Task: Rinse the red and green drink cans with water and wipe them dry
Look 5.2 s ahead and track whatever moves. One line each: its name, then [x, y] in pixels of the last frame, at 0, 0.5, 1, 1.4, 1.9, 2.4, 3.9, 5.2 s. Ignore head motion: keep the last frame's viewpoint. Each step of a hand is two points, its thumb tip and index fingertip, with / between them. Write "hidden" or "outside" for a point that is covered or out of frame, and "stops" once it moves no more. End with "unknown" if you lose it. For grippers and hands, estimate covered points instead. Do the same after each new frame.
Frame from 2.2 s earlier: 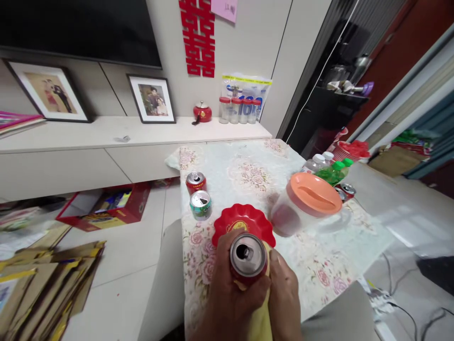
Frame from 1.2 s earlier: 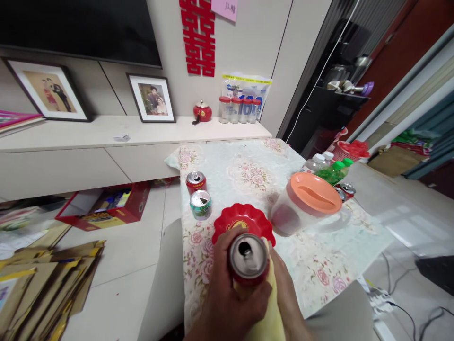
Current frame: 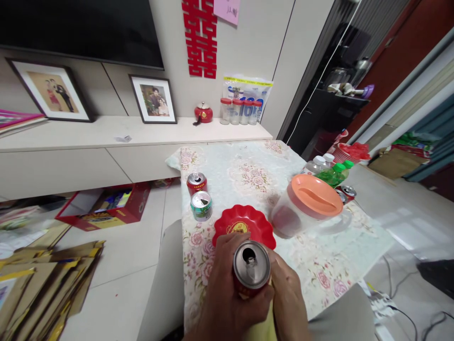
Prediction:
red drink can: [250, 271] [267, 295] [257, 279] [252, 274] [267, 300] [253, 281] [243, 265] [259, 281]
yellow cloth: [265, 324] [291, 318] [279, 323] [268, 324] [291, 322] [275, 333] [256, 323] [273, 329]
left hand: [264, 280]/[251, 241] [270, 312]/[267, 254] [262, 297]/[251, 242] [267, 287]/[250, 245] [271, 316]/[263, 256] [259, 291]/[253, 247] [268, 277]/[243, 239] [276, 306]/[265, 258]
right hand: [267, 248]/[250, 253] [261, 234]/[249, 248] [265, 245]/[250, 258] [271, 245]/[252, 247] [256, 238]/[245, 250] [262, 247]/[246, 260] [271, 258]/[252, 242] [280, 268]/[261, 263]

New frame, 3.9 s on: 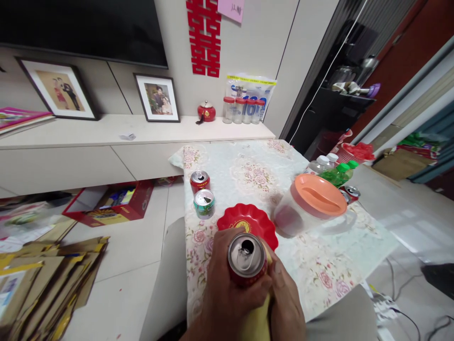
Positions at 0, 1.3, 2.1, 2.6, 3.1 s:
red drink can: [246, 262] [261, 279] [258, 288] [251, 272] [266, 288]
yellow cloth: [259, 320] [276, 326] [282, 324] [285, 328] [287, 332]
left hand: [271, 275]/[246, 238] [278, 304]/[268, 257] [276, 310]/[260, 251] [276, 293]/[239, 240] [266, 303]/[264, 250]
right hand: [274, 256]/[255, 240] [283, 266]/[264, 261] [263, 245]/[249, 256] unknown

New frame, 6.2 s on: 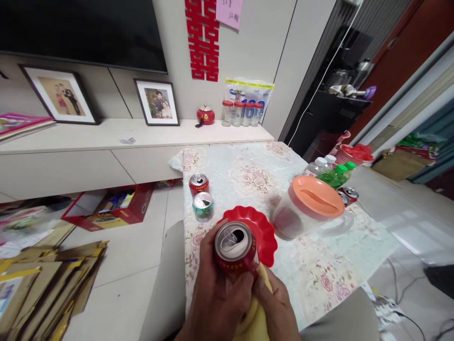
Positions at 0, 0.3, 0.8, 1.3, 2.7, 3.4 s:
red drink can: [236, 251] [237, 262] [239, 266] [259, 274] [254, 267] [242, 267]
yellow cloth: [254, 317] [259, 318] [265, 309] [271, 325] [262, 321] [259, 321]
left hand: [245, 263]/[225, 227] [254, 271]/[234, 231] [258, 279]/[233, 240] [275, 304]/[250, 247] [263, 290]/[240, 240] [271, 309]/[229, 238]
right hand: [257, 273]/[240, 272] [259, 270]/[242, 268] [263, 282]/[258, 255] [287, 267]/[270, 244] [275, 257]/[256, 243] [264, 295]/[264, 260]

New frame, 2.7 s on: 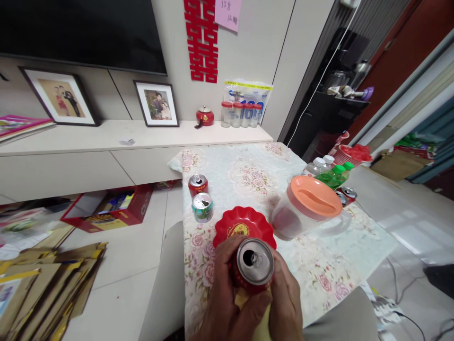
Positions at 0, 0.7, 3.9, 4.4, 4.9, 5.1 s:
red drink can: [253, 266] [241, 267] [270, 322] [248, 269] [227, 240] [226, 235]
yellow cloth: [260, 320] hidden hidden hidden [241, 335] [247, 335]
red scalloped bowl: [244, 235] [244, 235] [244, 235] [244, 235] [244, 235] [246, 224]
left hand: [261, 289]/[239, 240] [269, 307]/[228, 238] outside/[280, 303] [272, 288]/[250, 244] [244, 243]/[224, 221] [244, 236]/[220, 216]
right hand: [274, 257]/[255, 243] [263, 295]/[262, 259] unknown

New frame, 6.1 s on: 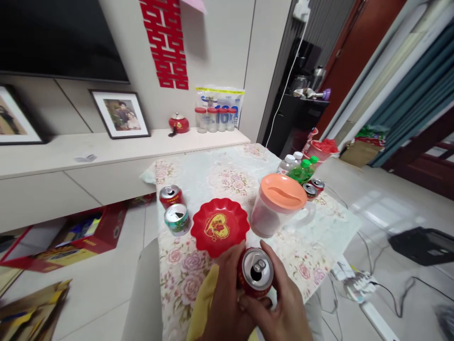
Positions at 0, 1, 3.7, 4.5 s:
red drink can: [255, 274] [330, 203] [325, 200] [325, 200]
red drink can: [172, 197] [172, 197] [219, 219] [221, 218]
left hand: [258, 294]/[242, 250] [251, 299]/[267, 280] [223, 225]/[215, 205] [227, 225]/[215, 205]
right hand: [245, 290]/[260, 245] [330, 196]/[333, 193] [319, 225]/[315, 219] [306, 204]/[319, 222]

